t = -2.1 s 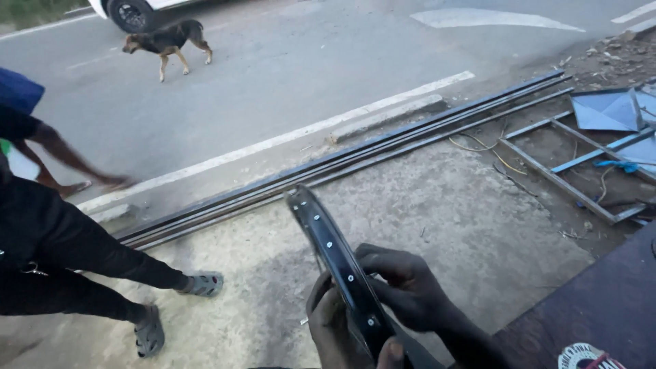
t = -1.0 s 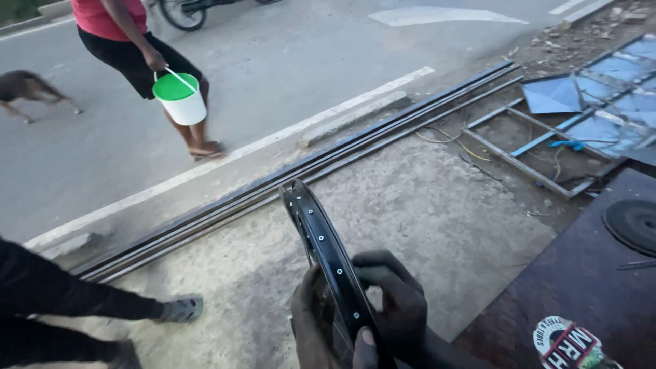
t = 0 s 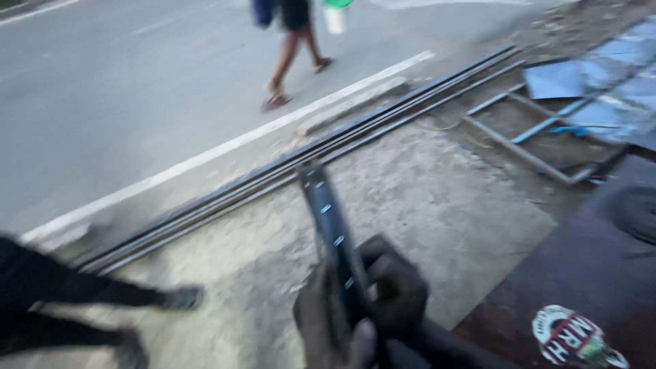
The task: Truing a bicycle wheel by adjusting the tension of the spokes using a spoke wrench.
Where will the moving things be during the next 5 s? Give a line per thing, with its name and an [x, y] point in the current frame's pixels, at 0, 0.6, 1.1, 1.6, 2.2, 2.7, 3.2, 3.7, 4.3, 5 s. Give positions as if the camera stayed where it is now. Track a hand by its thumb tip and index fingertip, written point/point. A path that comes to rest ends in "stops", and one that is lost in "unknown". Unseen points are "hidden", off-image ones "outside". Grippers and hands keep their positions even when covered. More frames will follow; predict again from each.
black bicycle wheel without tire: [342, 261] [331, 271] [337, 258] [328, 267] [315, 279] [304, 277] [303, 274] [307, 274] [303, 277] [311, 275]
small metal spoke wrench: hidden hidden hidden [364, 260] [340, 263] hidden hidden hidden hidden hidden
left hand: [372, 325]/[329, 262] [349, 332]/[323, 261] [357, 323]/[331, 272] unknown
right hand: [343, 297]/[348, 282] [338, 289]/[346, 279] [339, 266]/[332, 260] [336, 266]/[350, 257] [325, 268]/[326, 262] [326, 283]/[322, 261] [316, 274]/[316, 263] [320, 281]/[314, 257] [297, 269]/[292, 249] [283, 280]/[275, 267]

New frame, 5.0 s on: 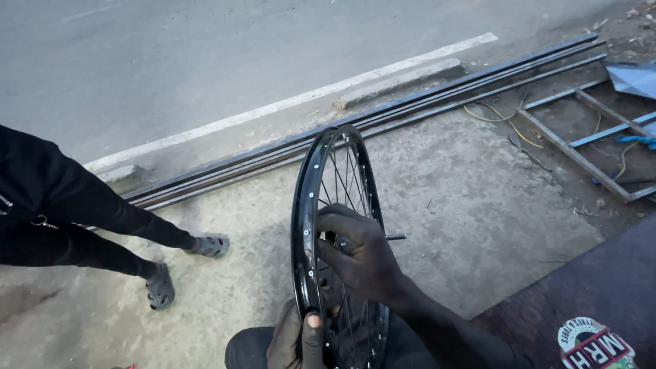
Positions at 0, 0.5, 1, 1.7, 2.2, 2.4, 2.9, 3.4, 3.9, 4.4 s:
black bicycle wheel without tire: [338, 248] [332, 253] [327, 247] [312, 258] [305, 258] [305, 257] [301, 255] [321, 243] [309, 245] [304, 240]
small metal spoke wrench: hidden hidden hidden hidden [334, 244] [332, 240] [333, 242] [336, 250] [339, 258] [326, 227]
left hand: [313, 317]/[324, 296] [333, 317]/[332, 294] [332, 310]/[326, 287] [322, 326]/[327, 309] [317, 324]/[326, 302] [317, 323]/[327, 299] [312, 318]/[321, 297] [335, 327]/[324, 295] [307, 320]/[312, 290] [314, 310]/[309, 283]
right hand: [313, 248]/[307, 235] [322, 244]/[321, 236] [342, 266]/[329, 253] [319, 226]/[315, 218] [314, 253]/[314, 247] [312, 254]/[314, 237] [314, 250]/[303, 229] [308, 238]/[316, 228] [318, 261]/[305, 252] [323, 260]/[323, 247]

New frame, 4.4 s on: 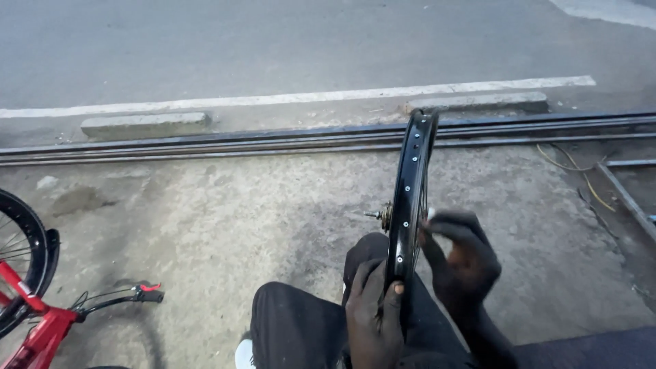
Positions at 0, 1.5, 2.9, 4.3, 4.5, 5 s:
black bicycle wheel without tire: [407, 219] [414, 223] outside outside outside outside
left hand: [401, 286]/[398, 261] [413, 291]/[405, 258] outside outside outside outside
right hand: [415, 244]/[421, 232] [412, 246]/[422, 240] outside outside outside outside

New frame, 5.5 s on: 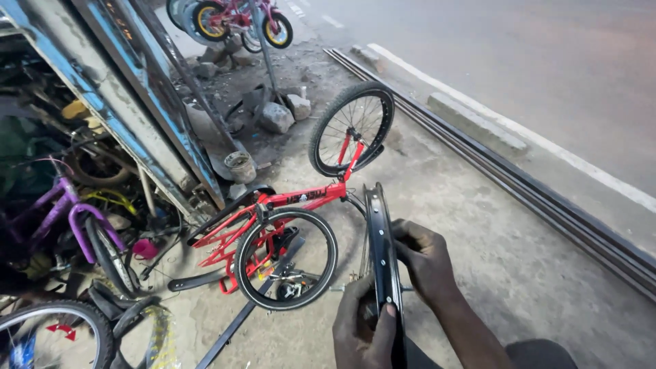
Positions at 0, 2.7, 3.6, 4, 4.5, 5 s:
black bicycle wheel without tire: [381, 275] [502, 266] [526, 312] [529, 315] [529, 320] [512, 300]
small metal spoke wrench: hidden hidden hidden [544, 325] [544, 339] hidden
left hand: [390, 313]/[381, 278] [483, 279]/[482, 278] [499, 359]/[508, 350] [492, 356]/[505, 346] [485, 358]/[498, 339] [478, 331]/[484, 311]
right hand: [388, 247]/[386, 242] [500, 298]/[507, 284] [515, 319]/[537, 315] [515, 316]/[517, 303] [512, 327]/[514, 316] [516, 313]/[526, 315]

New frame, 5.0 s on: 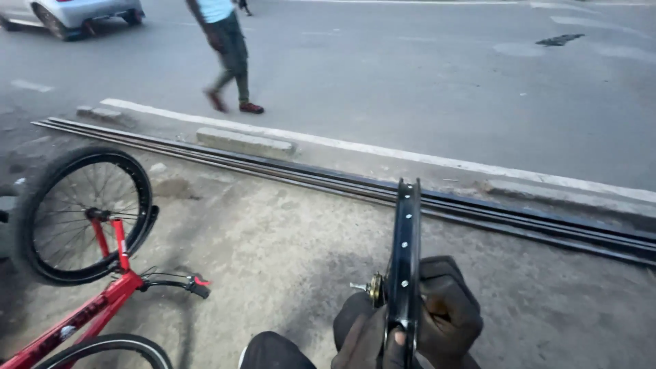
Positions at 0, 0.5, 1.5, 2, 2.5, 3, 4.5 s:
black bicycle wheel without tire: [403, 283] [409, 289] [406, 285] [406, 288] [414, 286] [424, 283] [435, 283]
left hand: [404, 336]/[392, 311] [390, 323]/[392, 299] [394, 314]/[398, 296] [395, 315]/[398, 301] [406, 315]/[403, 301] [417, 315]/[412, 277] [433, 325]/[435, 292]
right hand: [414, 293]/[421, 289] [406, 286]/[399, 286] [399, 282]/[414, 276] [413, 278]/[400, 267] [419, 282]/[422, 272] [422, 305]/[419, 296] [441, 267]/[436, 256]

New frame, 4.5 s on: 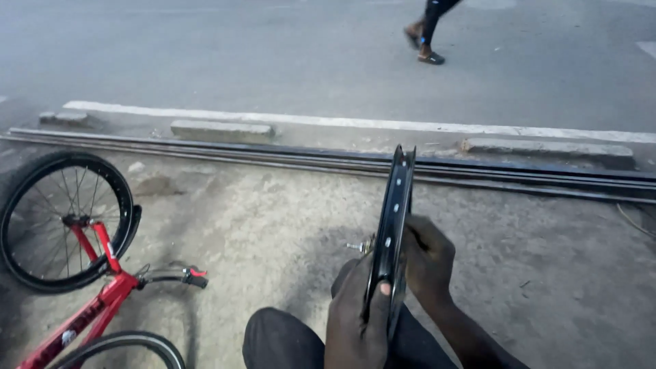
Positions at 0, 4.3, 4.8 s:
black bicycle wheel without tire: [390, 246] [365, 231] [361, 234]
left hand: [389, 285]/[390, 255] [363, 273]/[352, 247] [352, 274]/[351, 246]
right hand: [402, 231]/[397, 221] [382, 244]/[381, 224] [380, 238]/[379, 229]

